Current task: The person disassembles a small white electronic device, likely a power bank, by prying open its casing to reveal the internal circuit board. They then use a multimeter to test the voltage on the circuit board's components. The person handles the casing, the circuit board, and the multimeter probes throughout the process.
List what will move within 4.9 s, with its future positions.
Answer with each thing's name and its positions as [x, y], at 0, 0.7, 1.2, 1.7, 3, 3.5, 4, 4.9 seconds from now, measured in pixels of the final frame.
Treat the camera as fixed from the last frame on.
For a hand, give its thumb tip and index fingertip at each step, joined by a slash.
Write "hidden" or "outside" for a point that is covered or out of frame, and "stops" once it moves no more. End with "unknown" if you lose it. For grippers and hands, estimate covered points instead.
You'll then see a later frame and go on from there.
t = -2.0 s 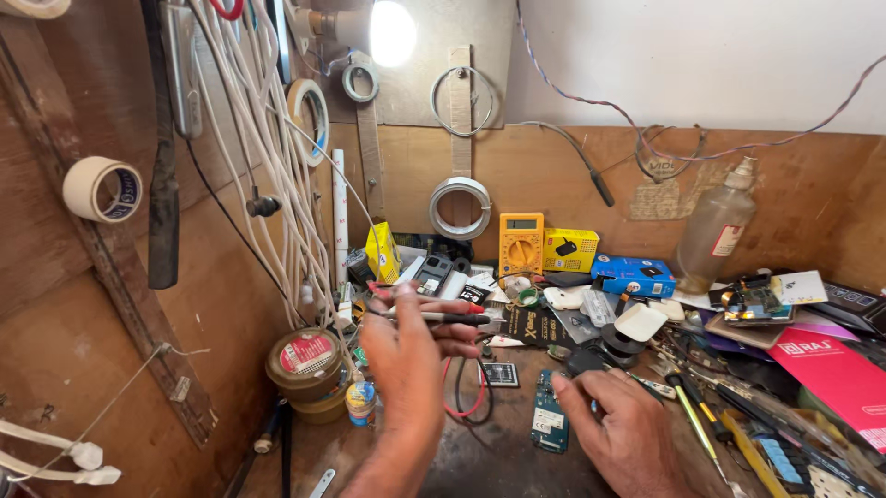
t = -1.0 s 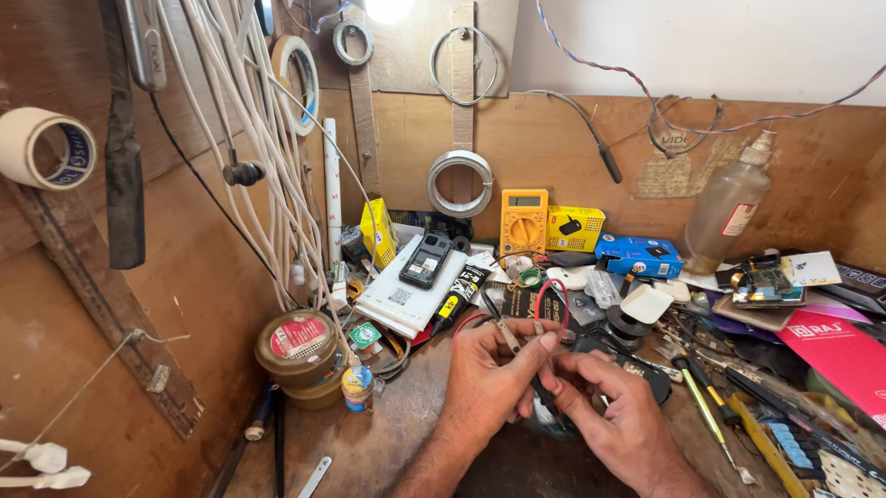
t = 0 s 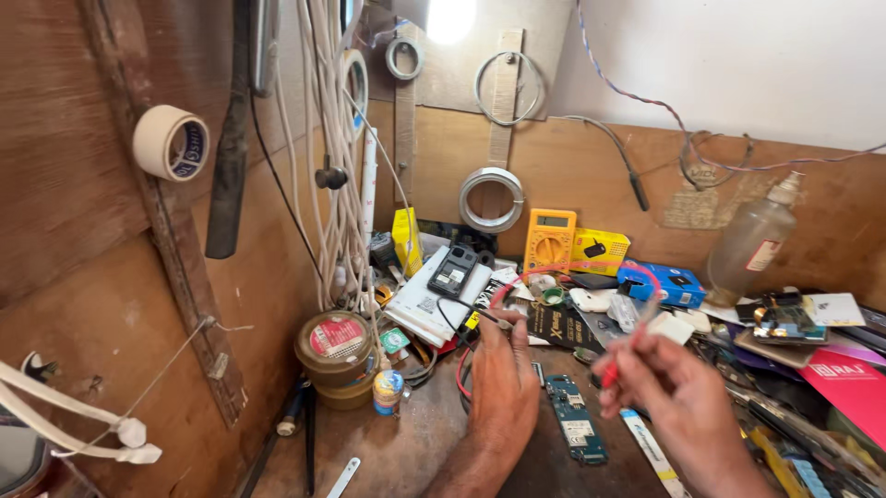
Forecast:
red multimeter probe: [630, 342] [647, 376] [653, 385] [649, 387] [653, 391] [645, 394] stops
black multimeter probe: [498, 322] [520, 338] stops
left hand: [518, 323]/[512, 319] [533, 352]/[535, 340] [536, 352]/[528, 341] stops
right hand: [623, 357]/[607, 353] [602, 396]/[608, 382] [599, 396]/[603, 392] [599, 396]/[603, 392] [601, 398]/[605, 390] [595, 401]/[594, 395] stops

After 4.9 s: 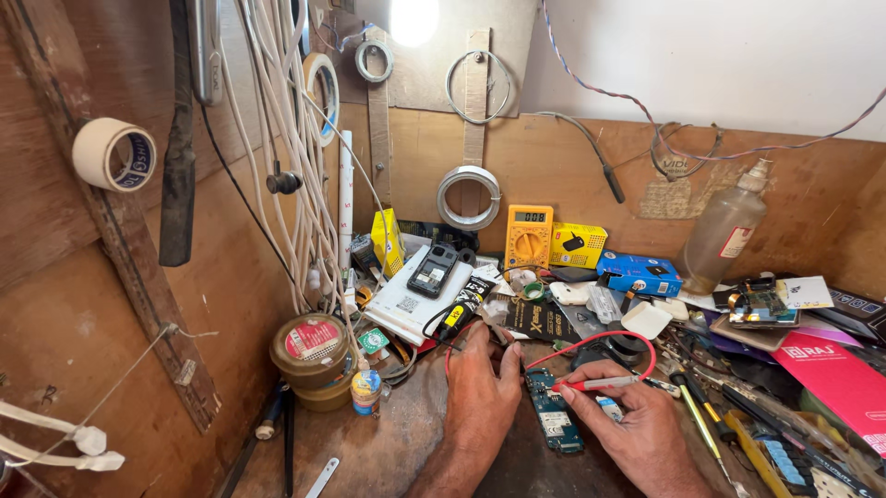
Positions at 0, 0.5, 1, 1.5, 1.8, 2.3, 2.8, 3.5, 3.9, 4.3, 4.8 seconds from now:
red multimeter probe: [598, 383] [598, 384] [596, 385] [595, 386] [595, 386] [626, 363] [563, 360] [478, 326] stops
black multimeter probe: [498, 335] [499, 336] [499, 337] [499, 334] [498, 334] [520, 332] [528, 349] hidden hidden hidden hidden
small green circuit board: [552, 411] [552, 411] [552, 411] [552, 411] [552, 411] [552, 411] [552, 411] [552, 411] [550, 403] [564, 395] [555, 371]
left hand: [516, 349]/[507, 341] [517, 349]/[508, 343] [516, 349]/[508, 342] [516, 349]/[507, 343] [517, 349]/[508, 344] [540, 347]/[531, 330] [557, 350]/[551, 351] [482, 345]/[450, 294] [504, 343]/[505, 321] [514, 351]/[517, 330] [542, 357]/[541, 331]
right hand: [571, 399]/[568, 389] [568, 400]/[565, 389] [569, 401]/[564, 391] [568, 400]/[565, 391] [567, 402]/[564, 393] [590, 382]/[595, 352] [588, 386]/[579, 362] [558, 407]/[574, 390] [547, 429]/[566, 388] [563, 414]/[595, 383] [568, 403]/[592, 374]

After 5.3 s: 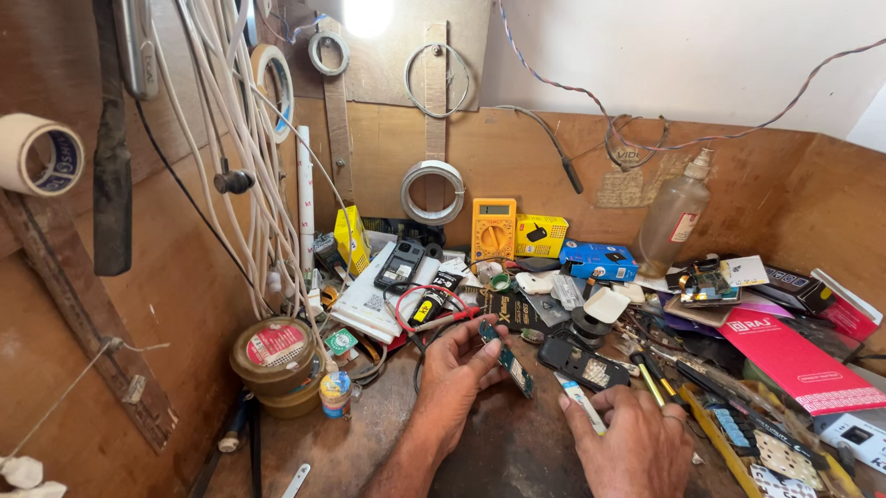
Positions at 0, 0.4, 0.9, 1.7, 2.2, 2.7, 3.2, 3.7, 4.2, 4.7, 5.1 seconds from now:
flat white and blue blade tool: [583, 405] [573, 401] [565, 373] [525, 374] [545, 356] [564, 368] [550, 374] [543, 380] [540, 371] stops
left hand: [495, 341]/[495, 320] [491, 340]/[491, 319] [490, 343]/[488, 318] [494, 343]/[490, 317] [499, 338]/[495, 323] [483, 342]/[485, 318] [479, 336]/[485, 314] [488, 341]/[493, 321] [492, 343]/[498, 322] [467, 331]/[476, 316] [492, 347]/[480, 310]
right hand: [569, 407]/[600, 414] [572, 408]/[591, 405] [566, 379]/[564, 362] [520, 378]/[520, 351] [546, 366]/[546, 340] [548, 361]/[554, 347] [536, 366]/[537, 348] [531, 375]/[532, 355] [533, 373]/[528, 360] [539, 368]/[540, 344] [536, 367]/[538, 346]

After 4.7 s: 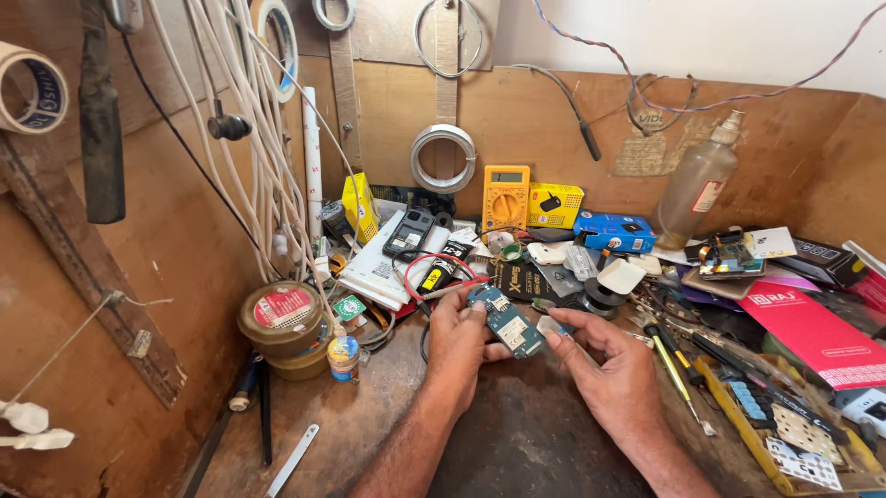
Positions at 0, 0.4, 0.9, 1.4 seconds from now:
left hand: [477, 302]/[486, 287] [502, 318]/[491, 281] [504, 321]/[499, 282] [511, 326]/[507, 284]

